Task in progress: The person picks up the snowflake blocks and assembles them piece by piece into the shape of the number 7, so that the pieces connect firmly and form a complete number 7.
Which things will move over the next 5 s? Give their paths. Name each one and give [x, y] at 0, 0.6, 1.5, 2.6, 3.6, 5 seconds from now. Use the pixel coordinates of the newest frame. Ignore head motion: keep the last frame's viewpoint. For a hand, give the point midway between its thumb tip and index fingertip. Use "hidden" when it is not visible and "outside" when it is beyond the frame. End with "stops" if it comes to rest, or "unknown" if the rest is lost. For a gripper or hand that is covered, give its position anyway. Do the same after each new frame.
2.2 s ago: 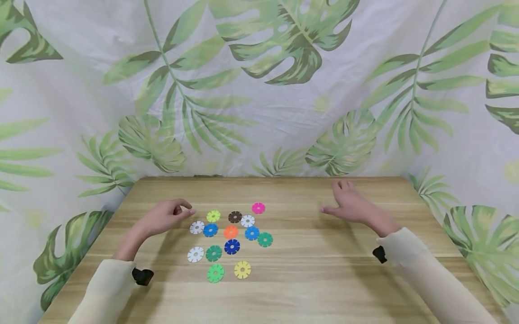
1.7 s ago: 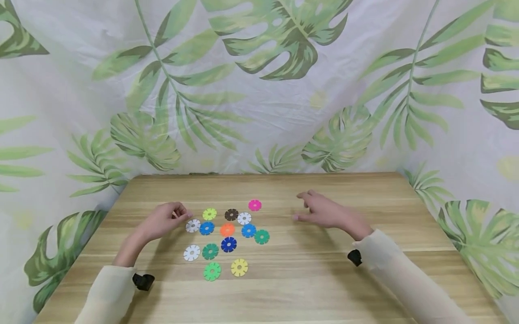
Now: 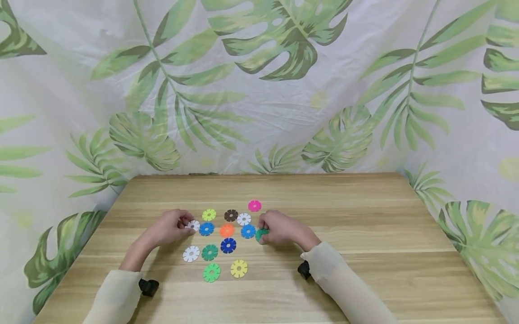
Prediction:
white snowflake block: [192, 226] [192, 227] [209, 227] [245, 232] [256, 236] [259, 237]
teal green snowflake block: [262, 236] [261, 236] [254, 229] [260, 230] [269, 235] [269, 237]
left hand: [187, 226] [185, 227] [199, 222] [232, 230] [245, 232] [247, 232]
right hand: [251, 236] [250, 236] [248, 226] [256, 231] [263, 236] [264, 240]

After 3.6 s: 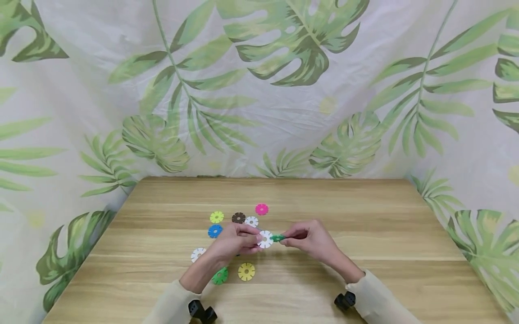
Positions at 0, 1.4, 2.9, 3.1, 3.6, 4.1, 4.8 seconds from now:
white snowflake block: [264, 239] [267, 241] [280, 237] [281, 237] [287, 235] stops
teal green snowflake block: [277, 238] [278, 240] [291, 238] [293, 238] [298, 237] stops
left hand: [253, 235] [256, 235] [210, 245] [198, 248] [194, 253] stops
right hand: [272, 239] [273, 243] [285, 239] [286, 239] [291, 237] stops

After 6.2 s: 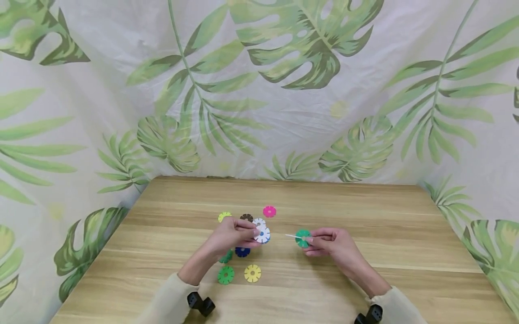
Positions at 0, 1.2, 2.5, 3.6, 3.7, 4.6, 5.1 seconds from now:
white snowflake block: [261, 234] [278, 237] [281, 239] [276, 237] [275, 239] [279, 237] [282, 235]
left hand: [249, 231] [267, 234] [270, 236] [264, 233] [264, 233] [222, 213] [219, 215]

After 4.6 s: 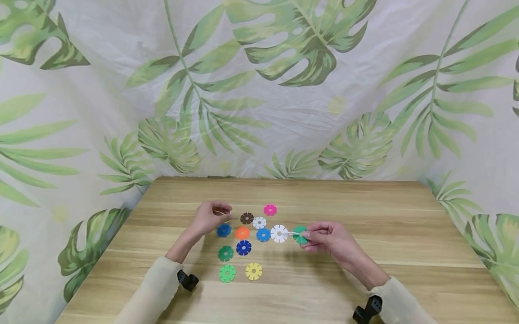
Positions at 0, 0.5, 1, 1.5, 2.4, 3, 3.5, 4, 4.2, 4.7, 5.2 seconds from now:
teal green snowflake block: [301, 235] [304, 233] [305, 232] [304, 234] [304, 234] [307, 230] [309, 229] [311, 230] [310, 231] [310, 235] [309, 236]
white snowflake block: [279, 234] [282, 232] [283, 231] [282, 232] [282, 232] [285, 229] [287, 228] [289, 228] [289, 230] [288, 235] [289, 237]
lime yellow snowflake block: [226, 217] [227, 214] [226, 215] [226, 215] [230, 211] [253, 219] [268, 226] [272, 229] [274, 229] [276, 234] [277, 235]
left hand: [223, 212] [219, 214] [219, 215] [218, 215] [220, 207] [241, 216] [255, 223] [259, 225] [261, 227] [264, 232] [264, 234]
right hand: [294, 234] [298, 231] [298, 231] [297, 231] [297, 232] [300, 229] [302, 228] [304, 228] [304, 229] [303, 232] [302, 234]

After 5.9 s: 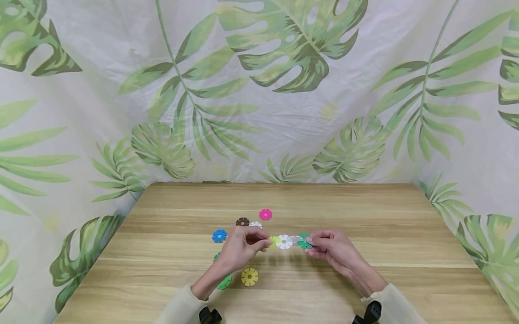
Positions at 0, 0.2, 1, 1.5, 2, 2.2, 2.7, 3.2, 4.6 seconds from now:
light blue snowflake block: [219, 236] [219, 236] [219, 236] [219, 235] [220, 234] [220, 235] [220, 235] [220, 236] [253, 239]
left hand: [261, 241] [262, 240] [260, 242] [239, 235] [217, 232] [215, 233] [212, 235] [212, 237] [240, 234]

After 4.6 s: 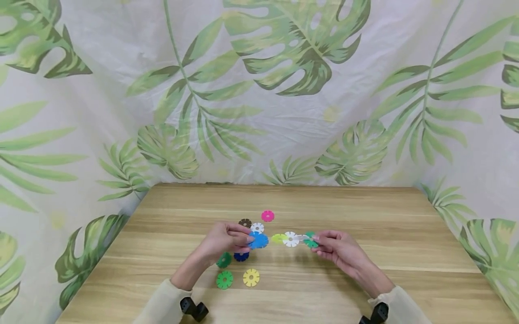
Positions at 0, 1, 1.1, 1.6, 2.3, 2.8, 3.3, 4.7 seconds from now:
white snowflake block: [302, 238] [303, 240] [302, 241] [300, 243] [300, 242] [299, 240] [299, 239] [293, 255]
teal green snowflake block: [311, 239] [312, 241] [312, 242] [310, 242] [310, 243] [309, 241] [308, 241] [302, 259]
white snowflake block: [291, 239] [291, 241] [290, 242] [289, 245] [289, 245] [288, 242] [288, 242] [282, 250]
light blue snowflake block: [255, 239] [267, 242] [267, 243] [266, 246] [267, 244] [267, 243] [267, 243] [263, 241]
left hand: [242, 235] [254, 237] [254, 238] [254, 239] [256, 239] [257, 238] [257, 239] [249, 235]
right hand: [305, 236] [304, 238] [304, 239] [302, 240] [301, 240] [301, 239] [301, 238] [293, 258]

